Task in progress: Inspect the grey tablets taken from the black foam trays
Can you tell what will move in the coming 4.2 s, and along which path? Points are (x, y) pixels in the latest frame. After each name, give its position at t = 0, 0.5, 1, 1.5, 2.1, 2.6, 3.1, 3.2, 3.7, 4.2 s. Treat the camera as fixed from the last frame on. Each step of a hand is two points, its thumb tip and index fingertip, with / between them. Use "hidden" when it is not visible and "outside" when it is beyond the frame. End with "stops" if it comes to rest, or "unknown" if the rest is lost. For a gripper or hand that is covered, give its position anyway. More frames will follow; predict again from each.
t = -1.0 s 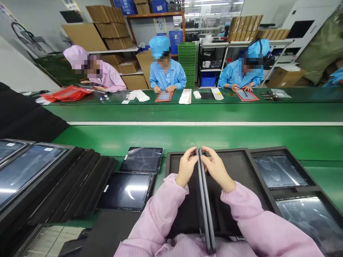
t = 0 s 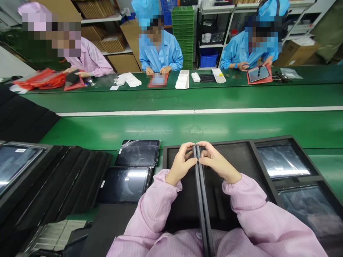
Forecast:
grey tablet: (200, 200) (200, 201) (200, 200) (200, 198) (200, 193) (221, 247) outside outside outside outside
grey tablet: (205, 200) (205, 201) (205, 200) (205, 198) (206, 194) (232, 249) outside outside outside outside
left hand: (196, 160)/(195, 146) (197, 160)/(195, 146) (196, 159)/(195, 146) (197, 161)/(195, 142) (196, 208)/(194, 178) outside/(213, 220) (214, 213)/(217, 176) (211, 208)/(217, 174) (213, 210)/(217, 172) (212, 195)/(216, 163)
right hand: (199, 160)/(196, 147) (198, 160)/(196, 146) (199, 160)/(196, 146) (199, 163)/(195, 142) (207, 196)/(204, 181) (237, 247)/(233, 225) (241, 223)/(239, 198) (238, 212)/(232, 188) (240, 216)/(227, 183) (234, 198)/(221, 170)

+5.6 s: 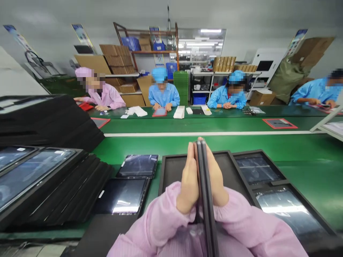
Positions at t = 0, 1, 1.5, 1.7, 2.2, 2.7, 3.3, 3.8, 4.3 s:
grey tablet: (203, 196) (211, 200) hidden hidden hidden (195, 193) (177, 187) (186, 180) (202, 178)
grey tablet: (209, 196) (226, 192) (194, 173) (191, 177) (197, 180) (170, 181) (223, 181) (220, 173) (220, 173)
clear plastic film: hidden hidden hidden hidden hidden (194, 190) (176, 183) (185, 178) (146, 196)
left hand: (193, 157)/(192, 143) (193, 171)/(205, 170) (187, 187)/(185, 183) (184, 189)/(183, 184) (190, 199)/(191, 193) (177, 188)/(175, 188) (168, 195)/(167, 190) (173, 197)/(173, 188) (186, 201)/(186, 189)
right hand: (203, 153)/(198, 139) (232, 160)/(216, 173) (212, 159)/(214, 161) (208, 166)/(220, 176) (200, 205)/(217, 215) (213, 179)/(207, 179) (210, 184)/(206, 178) (208, 167)/(218, 179) outside

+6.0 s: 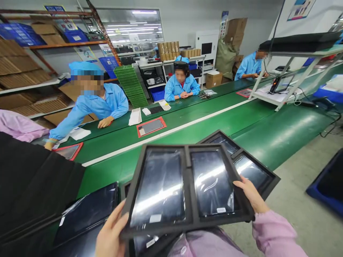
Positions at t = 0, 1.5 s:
black foam tray: (161, 244) (158, 199)
left hand: (124, 211)/(124, 201) outside
right hand: (232, 181)/(228, 177) (140, 181)/(139, 178)

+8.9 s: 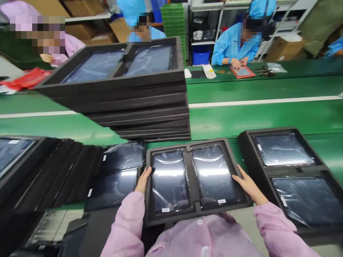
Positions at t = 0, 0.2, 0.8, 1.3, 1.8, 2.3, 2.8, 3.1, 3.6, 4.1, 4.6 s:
clear plastic film with label: (170, 181) (171, 180) (176, 180) (175, 182) (164, 198) (177, 149) (173, 179) (173, 178) (173, 180) (172, 181) (174, 179)
left hand: (152, 166)/(151, 165) (155, 170)/(152, 162) (159, 174)/(150, 165) (160, 176)/(149, 163) (158, 177)/(156, 166) (161, 160)/(158, 149) (159, 160)/(151, 151) (173, 176)/(173, 171) (175, 201)/(176, 195) (177, 206)/(179, 200) (183, 156)/(176, 149)
right hand: (232, 174)/(235, 165) (236, 174)/(237, 166) (186, 152)/(188, 151) (181, 155)/(182, 159) (190, 204)/(182, 205) (183, 153)/(183, 157) (207, 171)/(204, 170) (219, 145)/(219, 144) (182, 151)/(183, 152) (182, 156)/(180, 152) (219, 144)/(217, 144)

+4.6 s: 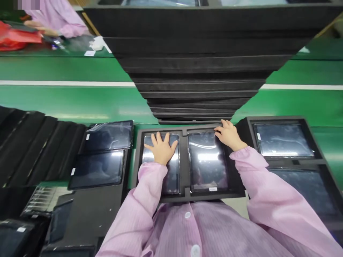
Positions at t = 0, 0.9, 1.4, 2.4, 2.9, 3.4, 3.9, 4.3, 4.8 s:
grey tablet: (162, 164) (162, 164) (162, 164) (147, 169) (144, 168) (158, 178) (155, 181) (153, 179) (153, 185)
grey tablet: (208, 161) (208, 161) (208, 161) (172, 167) (164, 164) (163, 180) (162, 183) (158, 182) (164, 187)
clear plastic film with label: (162, 164) (159, 156) (159, 156) hidden hidden hidden hidden hidden hidden
clear plastic film with label: (208, 161) (204, 166) (205, 135) (171, 168) (161, 166) hidden hidden hidden hidden
left hand: (174, 141)/(167, 133) (187, 159)/(185, 141) (179, 155)/(189, 140) (136, 170)/(141, 162) (143, 170)/(145, 162) (141, 187)/(142, 167) (136, 194)/(143, 174) (132, 194)/(140, 173) (135, 203)/(141, 176)
right hand: (215, 132)/(214, 131) (229, 178)/(214, 177) (229, 132)/(218, 139) (183, 148)/(186, 144) (168, 149)/(174, 153) (171, 189)/(179, 166) (171, 193)/(179, 173) (170, 193)/(175, 173) (175, 197)/(176, 178)

